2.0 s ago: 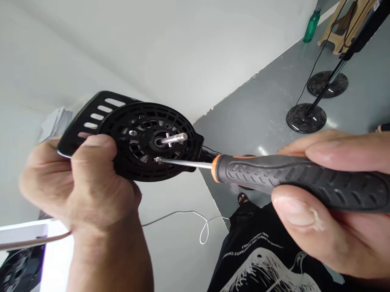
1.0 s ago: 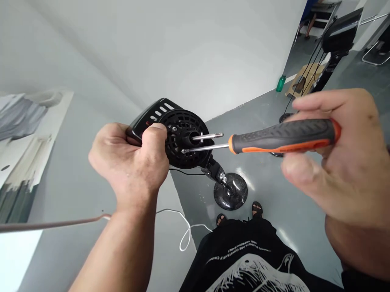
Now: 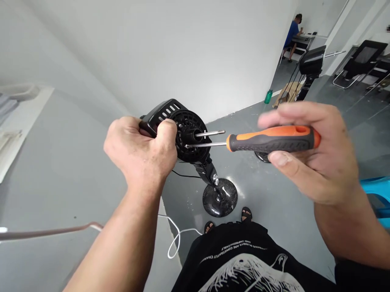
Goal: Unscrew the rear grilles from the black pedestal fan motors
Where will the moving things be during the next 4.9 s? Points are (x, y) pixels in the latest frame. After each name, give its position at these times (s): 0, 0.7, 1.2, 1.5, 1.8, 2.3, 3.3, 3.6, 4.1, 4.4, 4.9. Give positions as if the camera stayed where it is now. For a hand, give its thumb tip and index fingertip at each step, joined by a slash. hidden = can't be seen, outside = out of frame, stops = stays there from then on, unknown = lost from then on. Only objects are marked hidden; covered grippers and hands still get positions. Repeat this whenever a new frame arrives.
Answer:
orange and black screwdriver: (256, 141) (254, 136) (260, 138) (258, 135) (258, 135) (257, 133) (250, 131) (251, 131) (253, 131) (253, 132) (250, 129)
small silver screw: (186, 146) (186, 145) (195, 144) (194, 143) (195, 144) (195, 143) (188, 143) stops
right hand: (262, 148)/(272, 120) (266, 142)/(275, 125) (262, 144)/(274, 122) (265, 139)/(275, 123) (264, 143)/(274, 119) (262, 141)/(272, 116) (263, 135)/(272, 121) (262, 139)/(272, 118) (256, 146)/(267, 116) (256, 150)/(267, 111) (261, 131)/(270, 118)

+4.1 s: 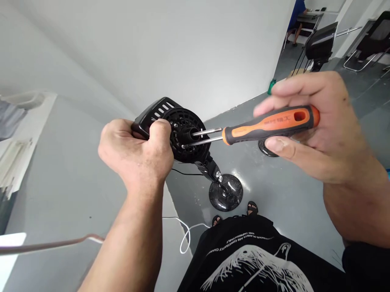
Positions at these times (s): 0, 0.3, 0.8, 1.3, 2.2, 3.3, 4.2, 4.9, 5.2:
orange and black screwdriver: (255, 129) (254, 130) (251, 127) (252, 128) (251, 127) (255, 136) (252, 137) (251, 138) (250, 133)
right hand: (259, 146)/(270, 111) (259, 150)/(270, 105) (264, 129)/(273, 113) (263, 140)/(271, 117) (261, 136)/(268, 122) (261, 153)/(269, 110) (265, 144)/(271, 121) (268, 154)/(273, 101) (258, 141)/(270, 114)

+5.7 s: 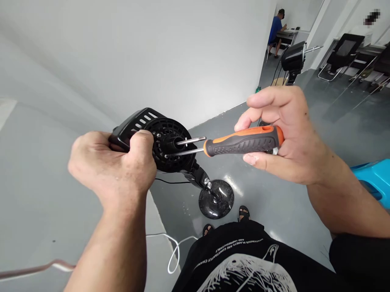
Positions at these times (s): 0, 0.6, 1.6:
right hand: (250, 159)/(252, 115) (244, 150)/(254, 112) (247, 152)/(246, 110)

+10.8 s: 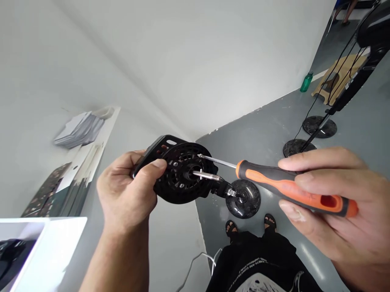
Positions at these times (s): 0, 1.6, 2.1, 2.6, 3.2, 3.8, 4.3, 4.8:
orange and black screwdriver: (277, 181) (277, 170) (269, 162) (276, 161) (276, 165) (275, 163) stops
black pedestal fan motor head: (179, 170) (184, 170) (183, 175) (183, 179) (184, 178) (181, 177) stops
small silver screw: (199, 156) (203, 160) (201, 164) (201, 168) (201, 168) (200, 165) stops
left hand: (158, 161)/(151, 165) (150, 156)/(153, 171) unknown
right hand: (275, 200)/(286, 192) (288, 174)/(294, 165) (294, 166)/(313, 144) (294, 168)/(305, 145) (296, 173)/(298, 147) (294, 170)/(299, 143) (291, 174)/(300, 138) (295, 169)/(302, 149)

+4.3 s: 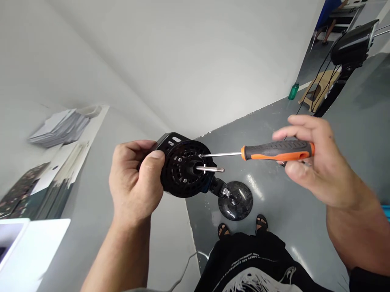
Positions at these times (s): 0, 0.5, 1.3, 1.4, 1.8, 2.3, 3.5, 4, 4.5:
right hand: (277, 161)/(283, 132) (280, 157)/(285, 141) (277, 169)/(287, 133) (278, 165)/(289, 135) (277, 162)/(288, 135) (275, 163)/(284, 136) (272, 165)/(280, 136) (272, 167)/(279, 131) (277, 162)/(283, 128)

